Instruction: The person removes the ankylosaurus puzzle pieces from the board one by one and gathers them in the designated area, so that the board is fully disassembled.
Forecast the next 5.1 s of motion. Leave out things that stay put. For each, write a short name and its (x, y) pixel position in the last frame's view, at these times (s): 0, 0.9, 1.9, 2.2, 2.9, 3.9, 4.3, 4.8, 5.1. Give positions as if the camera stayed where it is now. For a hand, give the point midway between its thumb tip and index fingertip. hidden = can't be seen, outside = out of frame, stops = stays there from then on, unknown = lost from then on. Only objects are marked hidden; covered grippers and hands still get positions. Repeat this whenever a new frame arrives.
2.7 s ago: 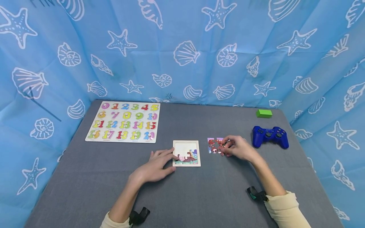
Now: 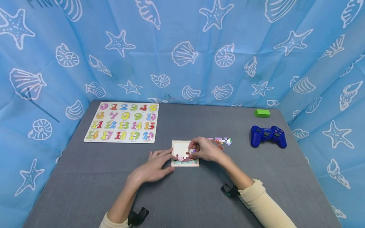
purple and blue edge puzzle piece: (192, 152) (193, 151) (228, 148) (231, 149) stops
left hand: (180, 164) (180, 164) (179, 164) (179, 164) (179, 164) (184, 171) (191, 177) (194, 182) (195, 182)
right hand: (193, 154) (195, 153) (229, 148) (232, 149) (230, 149) (204, 150) (191, 152) (182, 155) (181, 157)

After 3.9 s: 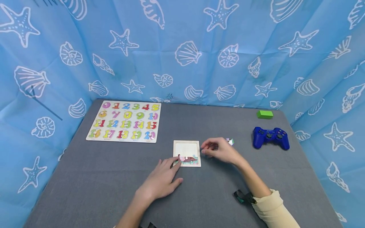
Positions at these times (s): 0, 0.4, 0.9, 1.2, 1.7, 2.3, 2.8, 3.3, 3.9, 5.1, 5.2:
green corner puzzle piece with dinosaur tail: (179, 160) (179, 160) (179, 160) (179, 161) (180, 159) (184, 159) (201, 159) (214, 162) stops
left hand: (186, 171) (193, 177) (196, 183) stops
right hand: (206, 151) (193, 152) (184, 155) (183, 157) (183, 158) (187, 155) (206, 155) (217, 159) (218, 160) (201, 155) (197, 155)

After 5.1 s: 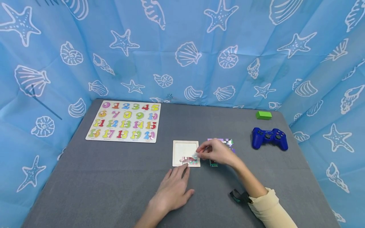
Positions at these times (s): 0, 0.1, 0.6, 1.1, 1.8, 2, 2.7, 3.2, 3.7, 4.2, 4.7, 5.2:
green edge puzzle piece with dinosaur legs: (186, 160) (186, 160) (186, 161) (186, 161) (187, 159) (192, 158) (217, 159) (224, 162) stops
left hand: (196, 180) (197, 181) (203, 183) stops
right hand: (201, 155) (197, 155) (187, 159) (188, 161) (190, 157) (195, 155) (219, 157) (226, 161) (225, 161) (217, 160) (199, 160) (197, 159)

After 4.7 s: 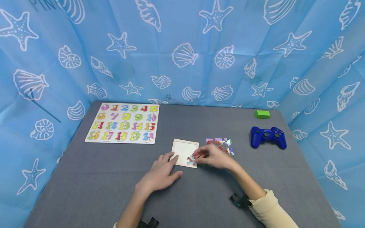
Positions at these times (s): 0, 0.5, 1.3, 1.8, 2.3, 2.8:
teal corner puzzle piece with red patch: (192, 161) (192, 160) (192, 159) (211, 157) (232, 161) (232, 162)
left hand: (185, 164) (182, 168) (180, 168) (180, 169) (179, 175) (178, 178)
right hand: (198, 160) (196, 159) (197, 159) (215, 155) (235, 157) (237, 159)

